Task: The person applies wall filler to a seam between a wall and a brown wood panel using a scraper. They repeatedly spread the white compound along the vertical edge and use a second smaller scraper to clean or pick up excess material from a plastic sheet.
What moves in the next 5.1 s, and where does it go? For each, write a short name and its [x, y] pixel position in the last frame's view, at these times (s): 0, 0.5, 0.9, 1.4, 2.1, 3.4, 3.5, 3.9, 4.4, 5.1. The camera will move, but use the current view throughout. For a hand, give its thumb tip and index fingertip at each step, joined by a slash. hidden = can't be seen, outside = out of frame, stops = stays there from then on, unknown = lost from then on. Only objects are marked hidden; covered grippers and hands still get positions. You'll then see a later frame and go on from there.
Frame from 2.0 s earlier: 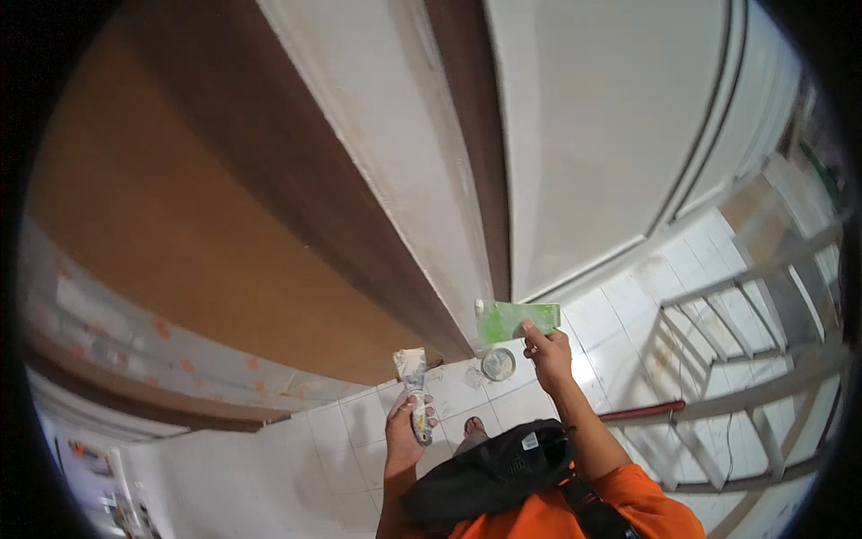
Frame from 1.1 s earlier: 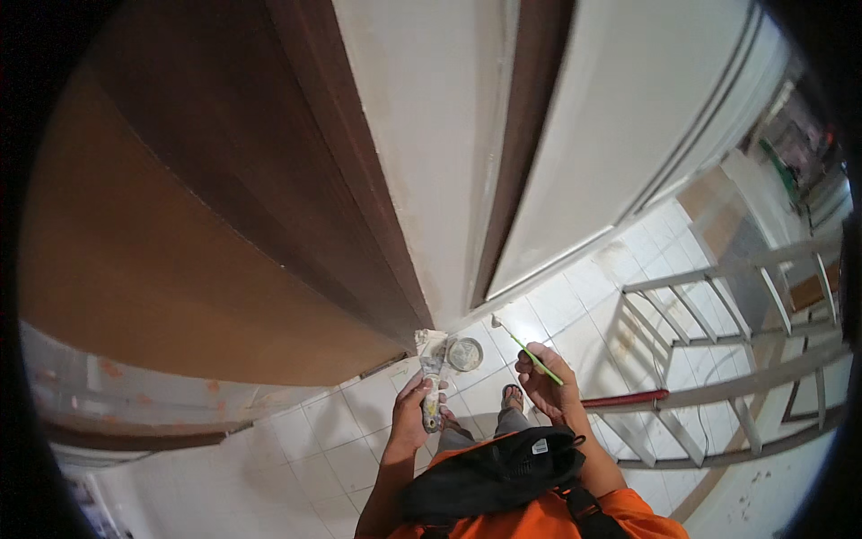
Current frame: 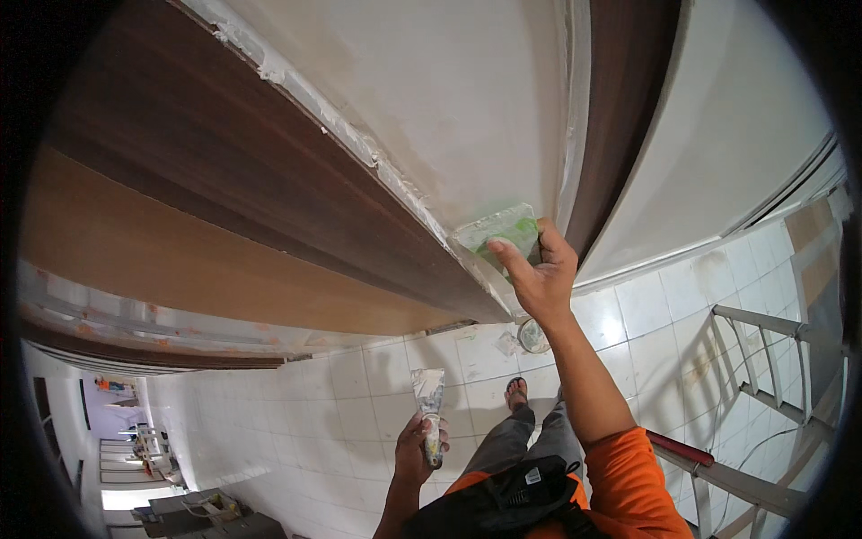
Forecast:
green plastic spreader: [501, 236] [494, 228] [502, 258] [494, 235] [503, 243] [503, 265] [512, 270] [493, 244] [518, 281] [489, 235]
right hand: [492, 242]/[506, 237] [490, 239]/[512, 224] [498, 263]/[522, 256] [487, 241]/[506, 238] [493, 246]/[515, 244] [499, 264]/[516, 263] [504, 270]/[519, 267] [482, 248]/[500, 244] [511, 283]/[523, 282] [481, 240]/[502, 234]

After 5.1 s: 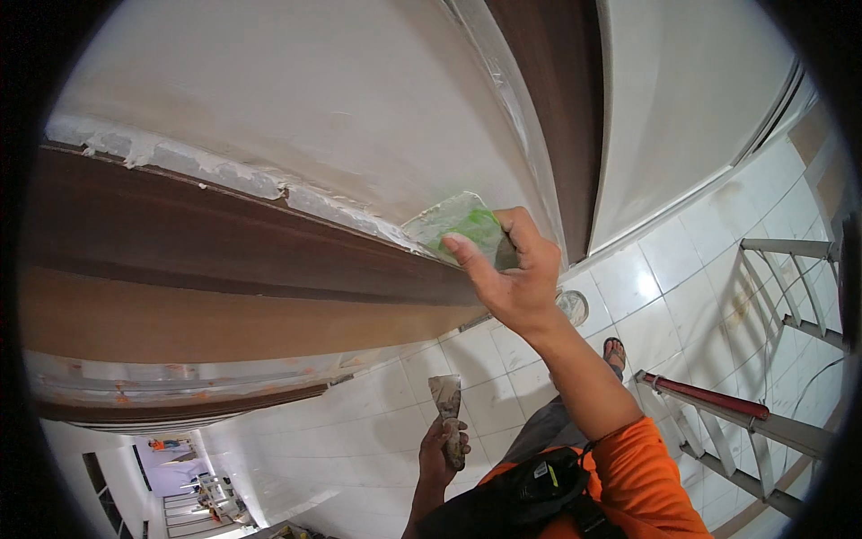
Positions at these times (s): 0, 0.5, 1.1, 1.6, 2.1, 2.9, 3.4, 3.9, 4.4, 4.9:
green plastic spreader: [465, 232] [497, 247] [502, 254] [504, 256] [488, 247] [574, 354] [574, 381] [594, 348] [579, 388] [569, 386]
metal putty knife: [448, 420] [448, 420] [445, 420] [446, 418] [456, 410] [496, 407] [489, 409] [472, 406] [473, 391] [471, 389]
left hand: [447, 428]/[452, 414] [446, 426]/[454, 414] [443, 426]/[450, 414] [445, 425]/[452, 412] [451, 415]/[461, 404] [485, 416]/[499, 387] [480, 420]/[493, 385] [463, 425]/[478, 392] [473, 404]/[473, 372] [472, 405]/[475, 377]
right hand: [456, 239]/[480, 227] [482, 254]/[504, 245] [488, 256]/[504, 246] [495, 260]/[510, 249] [486, 247]/[507, 250] [563, 331]/[543, 337] [545, 358]/[541, 363] [573, 335]/[571, 329] [578, 389]/[543, 366] [577, 371]/[552, 365]

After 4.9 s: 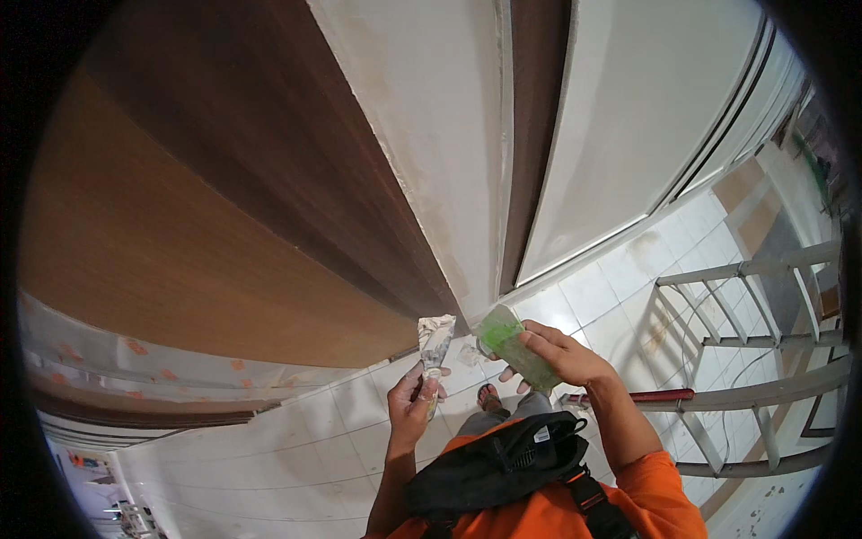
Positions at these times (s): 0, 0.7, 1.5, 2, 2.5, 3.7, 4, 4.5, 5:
green plastic spreader: [517, 348] [498, 333] [507, 329] [518, 309] [509, 317] [506, 329] [503, 332] [510, 305] [527, 311]
metal putty knife: [431, 368] [430, 365] [432, 359] [432, 359] [434, 360] [444, 356] [450, 355] [454, 368] [468, 377]
left hand: [433, 381]/[433, 358] [434, 377]/[433, 360] [436, 373]/[436, 356] [434, 373]/[434, 354] [439, 374]/[441, 359] [451, 371]/[446, 352] [457, 370]/[449, 349] [459, 372]/[450, 361] [471, 381]/[463, 370]
right hand: [524, 330]/[501, 337] [509, 345]/[501, 323] [518, 354]/[517, 337] [535, 332]/[531, 319] [525, 326]/[521, 315] [522, 344]/[512, 326] [522, 345]/[509, 326] [533, 299]/[524, 297] [547, 329]/[523, 309]

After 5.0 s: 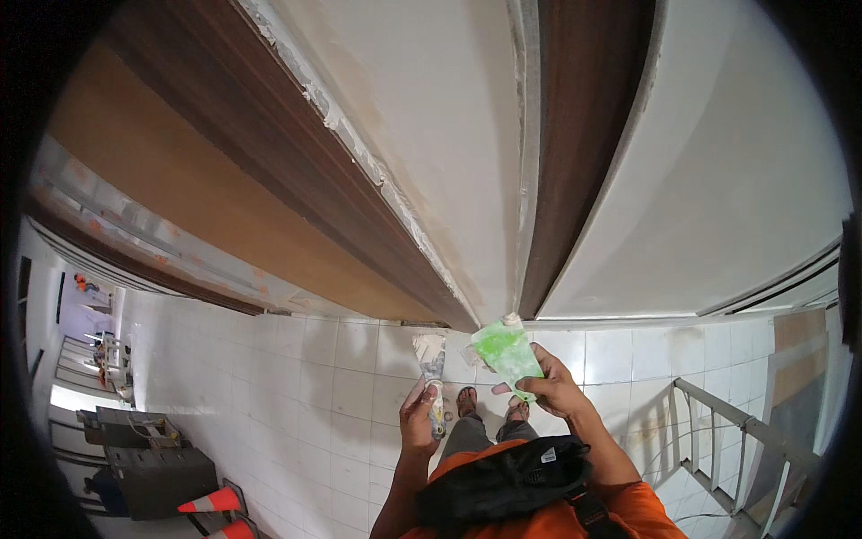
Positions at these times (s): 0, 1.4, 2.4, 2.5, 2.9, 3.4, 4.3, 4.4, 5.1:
green plastic spreader: [510, 357] [476, 252] [462, 208] [458, 206] [486, 235] [470, 245] [467, 249] [466, 249] [485, 291]
metal putty knife: [432, 383] [351, 361] [355, 360] [355, 359] [358, 358] [356, 359] stops
left hand: [431, 389]/[433, 374] [345, 364]/[352, 354] [351, 362]/[358, 355] [353, 362]/[360, 352] [354, 363]/[359, 350] [353, 362]/[357, 351] stops
right hand: [517, 384]/[510, 353] [466, 261]/[508, 250] [491, 230]/[462, 207] [491, 229]/[458, 207] [495, 259]/[497, 229] [468, 253]/[506, 227] [467, 263]/[495, 239] [467, 263]/[493, 239] [479, 299]/[502, 278]

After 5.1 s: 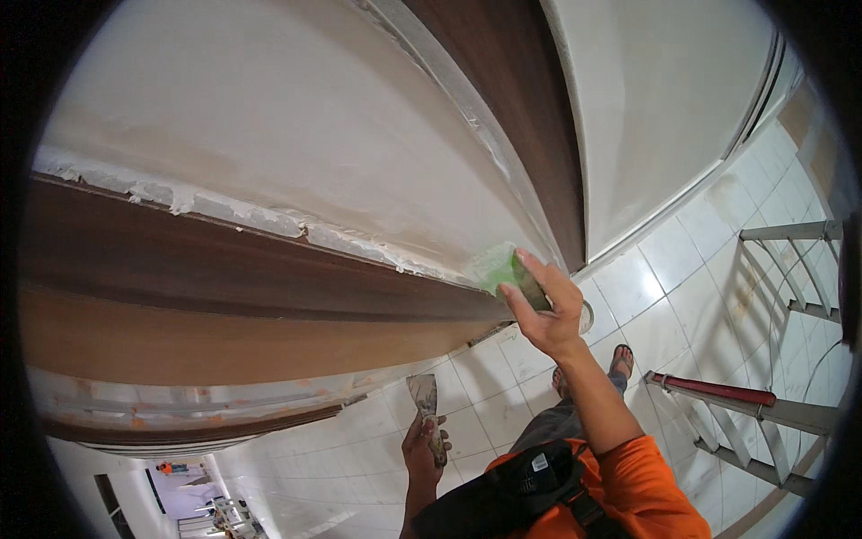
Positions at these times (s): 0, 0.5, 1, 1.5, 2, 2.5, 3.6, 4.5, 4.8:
green plastic spreader: [509, 276] [458, 253] [508, 286] [459, 241] [459, 249] [486, 264] [490, 267] [458, 250] [481, 266]
right hand: [509, 288]/[516, 251] [467, 270]/[472, 220] [514, 291]/[530, 251] [457, 256]/[473, 230] [452, 260]/[479, 246] [479, 279]/[502, 257] [486, 274]/[510, 261] [443, 263]/[468, 244] [471, 273]/[494, 261]

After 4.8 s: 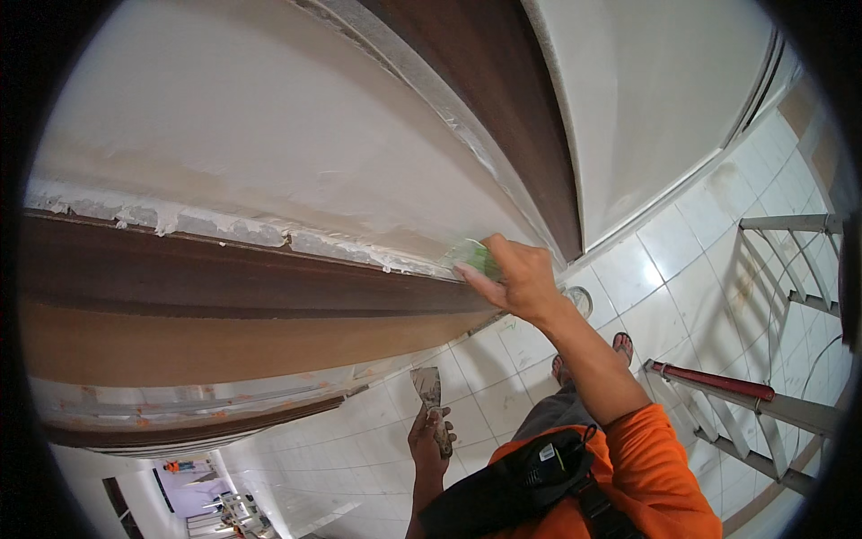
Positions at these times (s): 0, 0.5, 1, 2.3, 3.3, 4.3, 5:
green plastic spreader: [474, 261] [478, 265] [468, 257] [509, 281] [558, 320] [545, 327] [580, 310]
metal putty knife: [434, 411] [433, 409] [434, 410] [446, 398] [485, 380] [527, 407] [512, 393]
left hand: [435, 415]/[431, 401] [434, 414]/[431, 400] [435, 415]/[432, 401] [446, 401]/[445, 388] [483, 400]/[494, 362] [517, 423]/[536, 393] [515, 411]/[518, 381]
right hand: [464, 268]/[487, 256] [465, 276]/[489, 257] [460, 266]/[486, 252] [512, 274]/[514, 252] [576, 320]/[523, 283] [589, 352]/[540, 323] [594, 296]/[566, 307]

